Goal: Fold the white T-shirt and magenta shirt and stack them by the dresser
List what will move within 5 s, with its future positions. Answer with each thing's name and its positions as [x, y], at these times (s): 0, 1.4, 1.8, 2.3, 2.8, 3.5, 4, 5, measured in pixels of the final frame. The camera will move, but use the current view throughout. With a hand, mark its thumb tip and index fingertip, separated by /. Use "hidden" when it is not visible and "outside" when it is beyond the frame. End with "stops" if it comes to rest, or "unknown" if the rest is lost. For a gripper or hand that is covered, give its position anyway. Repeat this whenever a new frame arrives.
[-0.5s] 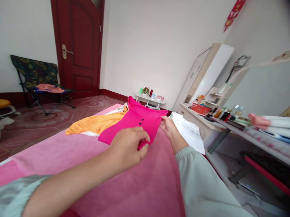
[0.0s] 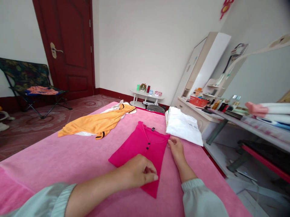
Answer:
magenta buttoned shirt: [143, 151] [152, 157] [152, 157] [152, 157] [152, 156] [152, 156] [153, 160] [152, 159]
left hand: [154, 174]/[154, 177] [145, 127]/[142, 128] [143, 134]/[144, 133] [144, 128]/[143, 127] [144, 123]/[139, 126] [143, 127]/[142, 128] [149, 140]/[150, 133] [149, 139]/[149, 133]

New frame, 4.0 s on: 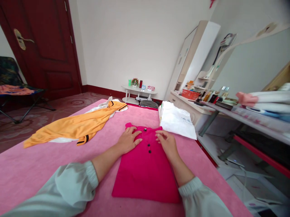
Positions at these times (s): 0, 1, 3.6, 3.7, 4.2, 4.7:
left hand: [141, 139]/[142, 132] [141, 138]/[141, 131] [139, 138]/[138, 128] [145, 137]/[144, 129] [144, 131]/[145, 129] [143, 134]/[145, 131]
right hand: [158, 134]/[156, 132] [166, 135]/[163, 132] [157, 142]/[155, 135] [151, 140]/[152, 132] [151, 139]/[149, 140] [156, 136]/[154, 133]

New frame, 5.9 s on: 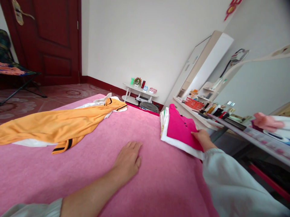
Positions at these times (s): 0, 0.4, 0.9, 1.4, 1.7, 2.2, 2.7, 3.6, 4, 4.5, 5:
orange T-shirt with black trim: [66, 124] [66, 124] [66, 124] [66, 124] [66, 124] [74, 122] [79, 121] [127, 153] [125, 154] [135, 155] [135, 155]
left hand: [140, 156]/[143, 146] [140, 156]/[143, 147] [137, 157]/[145, 154] [137, 161]/[146, 155] [113, 134]/[116, 121] [46, 122]/[42, 115] [79, 111]/[76, 108] [120, 141]/[121, 133] [122, 142]/[121, 140] [126, 154]/[124, 147] [126, 154]/[125, 154]

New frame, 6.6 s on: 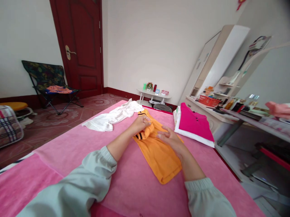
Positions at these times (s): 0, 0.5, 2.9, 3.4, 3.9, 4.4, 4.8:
orange T-shirt with black trim: [156, 148] [161, 147] [145, 132] [143, 131] [147, 132] [145, 143] [143, 154]
left hand: [151, 124]/[149, 122] [139, 124]/[141, 121] [124, 114]/[121, 110] [156, 150]/[156, 139] [130, 146]/[138, 148] unknown
right hand: [159, 134]/[160, 127] [172, 134]/[170, 131] [174, 135]/[175, 130] [172, 141]/[171, 137] [175, 145]/[169, 141] unknown

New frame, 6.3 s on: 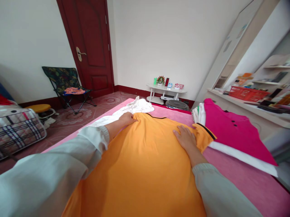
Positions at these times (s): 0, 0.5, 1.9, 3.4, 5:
orange T-shirt with black trim: [143, 163] [144, 160] [158, 161] [152, 173] hidden
left hand: [136, 121]/[133, 120] [130, 108]/[132, 107] [150, 114]/[147, 110] [67, 192]/[90, 181] [162, 148]/[159, 137]
right hand: [175, 130]/[178, 127] [175, 130]/[177, 126] [182, 120]/[183, 118] unknown

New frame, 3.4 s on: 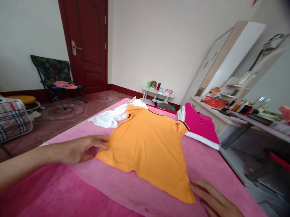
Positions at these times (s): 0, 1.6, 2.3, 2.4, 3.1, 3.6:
left hand: [96, 154]/[109, 149] [155, 134]/[153, 128] [155, 134]/[153, 128] unknown

